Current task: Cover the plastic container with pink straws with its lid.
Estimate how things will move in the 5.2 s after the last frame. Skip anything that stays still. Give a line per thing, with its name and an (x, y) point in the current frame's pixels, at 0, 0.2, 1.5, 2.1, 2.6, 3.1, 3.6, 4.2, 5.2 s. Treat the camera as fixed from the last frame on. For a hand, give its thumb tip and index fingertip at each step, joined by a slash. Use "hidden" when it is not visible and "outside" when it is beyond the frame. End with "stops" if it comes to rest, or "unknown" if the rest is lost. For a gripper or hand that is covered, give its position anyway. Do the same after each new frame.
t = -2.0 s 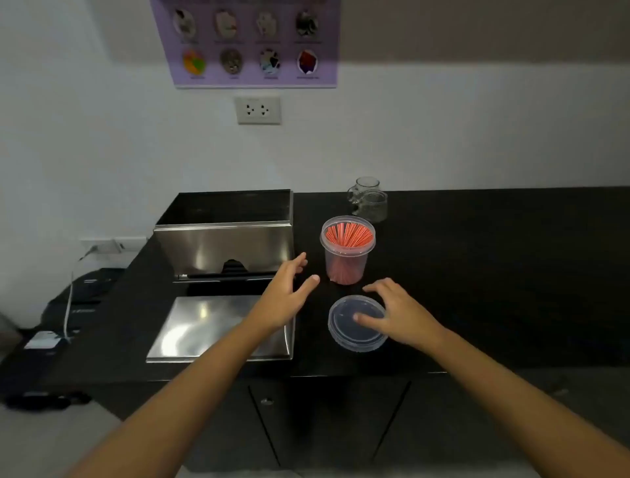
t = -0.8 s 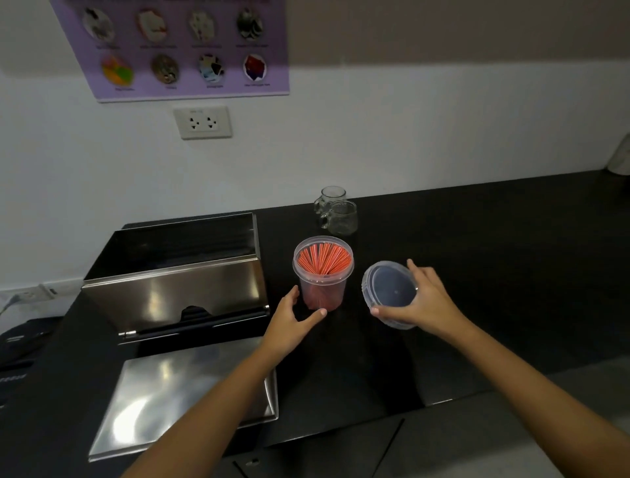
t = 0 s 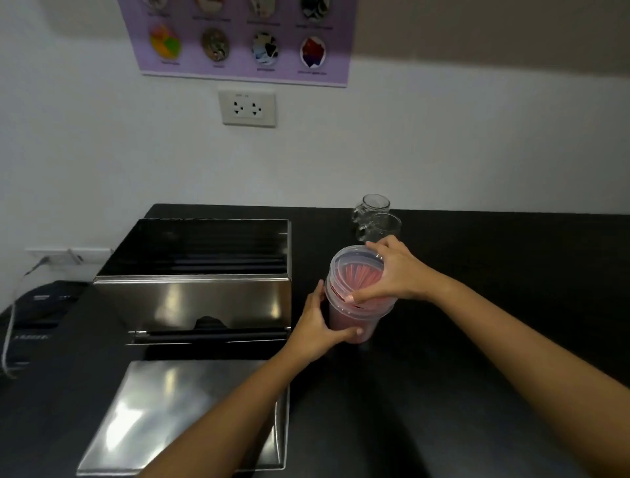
clear round plastic lid: (362, 277) (360, 279) (363, 285) (363, 286) (363, 287) (364, 288) (364, 288) (366, 290) (370, 290)
left hand: (363, 332)/(323, 279) (364, 331)/(337, 282) (361, 330)/(342, 288) stops
right hand: (345, 301)/(363, 241) (347, 305)/(355, 241) (343, 310)/(345, 255) (365, 321)/(339, 249) (370, 322)/(343, 249) (349, 319)/(351, 260) (358, 319)/(339, 257) (377, 321)/(329, 261) (382, 319)/(331, 263)

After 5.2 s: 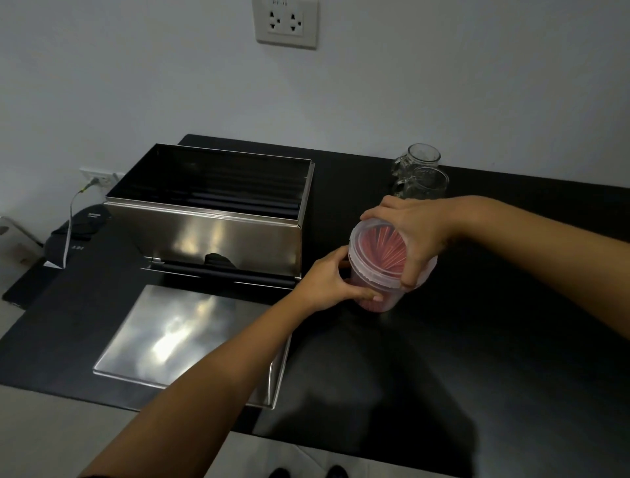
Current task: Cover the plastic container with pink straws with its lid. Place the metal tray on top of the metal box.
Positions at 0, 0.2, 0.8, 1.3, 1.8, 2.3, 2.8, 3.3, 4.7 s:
left hand: (378, 298)/(365, 246) (378, 298)/(365, 248) (380, 297)/(366, 248) (382, 298)/(368, 247) (384, 300)/(370, 251) (386, 301)/(369, 250) (385, 301)/(372, 251) (349, 322)/(345, 277) (133, 321)/(132, 292)
right hand: (399, 287)/(354, 216) (385, 285)/(363, 215) (377, 284)/(361, 215) (395, 291)/(354, 223) (370, 280)/(371, 217) (381, 290)/(378, 210) (381, 292)/(377, 210) (383, 286)/(395, 198) (250, 334)/(281, 308)

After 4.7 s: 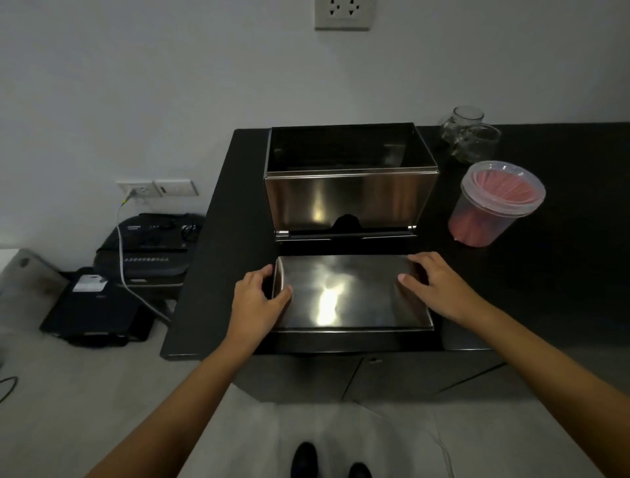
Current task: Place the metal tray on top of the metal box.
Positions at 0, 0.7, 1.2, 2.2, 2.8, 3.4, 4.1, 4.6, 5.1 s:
flat metal tray: (350, 292) (350, 291) (350, 286) (371, 191) (323, 126) (338, 129) (348, 133) (346, 140) (346, 141)
left hand: (288, 286)/(271, 265) (300, 278)/(274, 274) (301, 280)/(279, 270) (293, 185)/(267, 177) (266, 125)/(250, 125) (278, 122)/(264, 126) (291, 125)/(272, 128) (292, 128)/(273, 132) (293, 131)/(276, 137)
right hand: (397, 276)/(406, 255) (398, 278)/(407, 268) (402, 276)/(411, 258) (434, 165)/(437, 146) (382, 98)/(389, 100) (392, 100)/(404, 99) (402, 109)/(412, 113) (399, 120)/(414, 123) (399, 123)/(410, 128)

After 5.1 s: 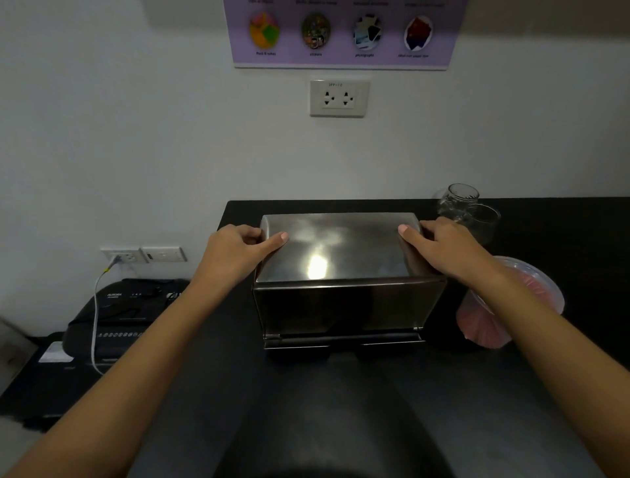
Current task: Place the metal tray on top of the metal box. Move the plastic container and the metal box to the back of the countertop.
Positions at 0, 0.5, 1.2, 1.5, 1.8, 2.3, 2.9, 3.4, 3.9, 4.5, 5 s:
clear round plastic lid: (527, 283) (527, 283) (527, 283) (527, 283) (527, 283) (527, 283) (527, 283) (527, 283) (527, 283) (505, 288) (494, 270)
plastic container of pink straws: (497, 310) (497, 310) (497, 310) (497, 310) (497, 310) (497, 310) (497, 310) (497, 310) (497, 310) (503, 307) (489, 288)
left hand: (286, 231)/(268, 231) (261, 223)/(272, 234) (263, 221)/(270, 232) (262, 222)/(273, 233) (256, 252)/(263, 243) (250, 260)/(261, 245) (352, 218)/(353, 194) (500, 261)/(502, 227) (544, 290)/(499, 247) (529, 334)/(478, 283) (495, 307)/(471, 266)
right hand: (400, 223)/(410, 223) (417, 212)/(407, 224) (414, 215)/(405, 217) (415, 214)/(406, 216) (430, 243)/(418, 233) (437, 255)/(423, 242) (533, 238)/(519, 217) (620, 293)/(614, 265) (587, 275)/(572, 249) (541, 335)/(513, 289) (509, 316)/(494, 270)

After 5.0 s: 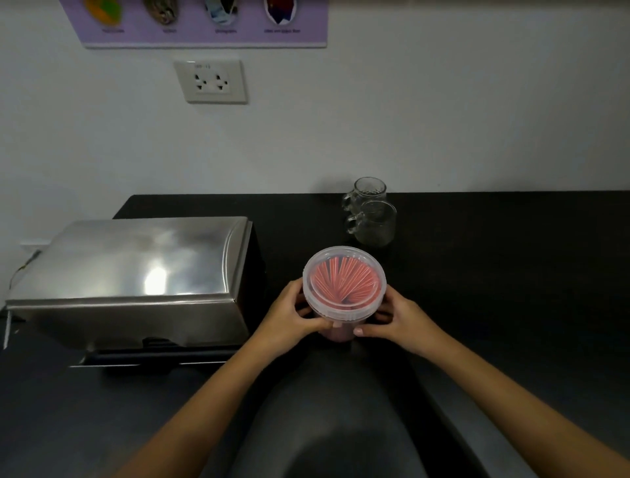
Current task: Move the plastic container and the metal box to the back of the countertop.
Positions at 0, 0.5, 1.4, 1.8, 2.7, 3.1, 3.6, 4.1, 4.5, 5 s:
clear round plastic lid: (345, 281) (329, 238) (319, 199) (316, 190) (317, 183) stops
plastic container of pink straws: (343, 300) (329, 260) (318, 220) (318, 212) (317, 202) stops
left hand: (338, 322)/(323, 276) (325, 275)/(302, 241) (313, 223)/(295, 214) (310, 211)/(294, 206) (313, 204)/(299, 199) (318, 211)/(301, 204) (343, 262)/(328, 240) (329, 350)/(325, 315) (231, 423)/(232, 395) (83, 384)/(70, 378)
right hand: (354, 333)/(359, 279) (340, 285)/(347, 247) (322, 235)/(334, 212) (319, 225)/(330, 205) (316, 217)/(336, 195) (324, 222)/(332, 206) (360, 249)/(373, 229) (365, 313)/(380, 291) (294, 381)/(318, 352) (220, 358)/(264, 317)

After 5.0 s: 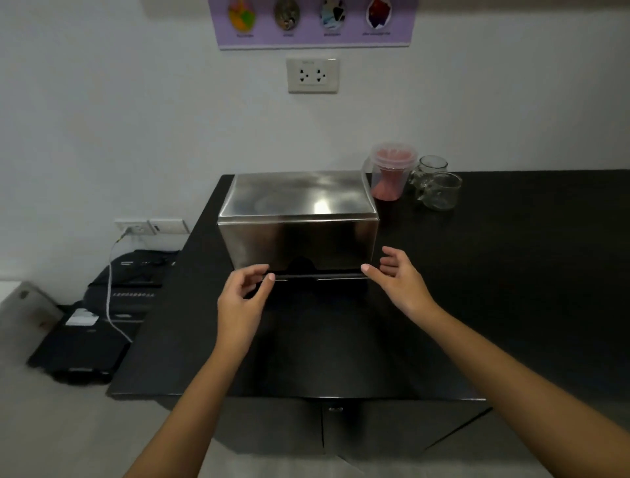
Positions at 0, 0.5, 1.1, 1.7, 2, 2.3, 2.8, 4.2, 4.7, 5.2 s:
flat metal tray: (298, 194) (300, 196) (297, 187) (301, 165) (304, 153) (305, 145) (306, 137) (307, 132) stops
stainless steel box: (299, 228) (300, 230) (296, 220) (301, 194) (305, 180) (306, 170) (306, 161) stops
left hand: (273, 277)/(271, 268) (256, 254)/(215, 230) (262, 234)/(254, 219) (272, 210)/(261, 197) (278, 195)/(267, 188) (280, 181)/(270, 181) (280, 172)/(272, 171) (282, 172)/(271, 164) (271, 192)/(266, 189) (367, 181)/(360, 171)
right hand: (362, 265)/(382, 244) (346, 255)/(366, 225) (340, 241)/(352, 218) (342, 210)/(350, 195) (342, 196)/(350, 184) (342, 186)/(351, 175) (339, 175)/(348, 167) (340, 172)/(347, 167) (375, 181)/(383, 176) (405, 177)/(418, 170)

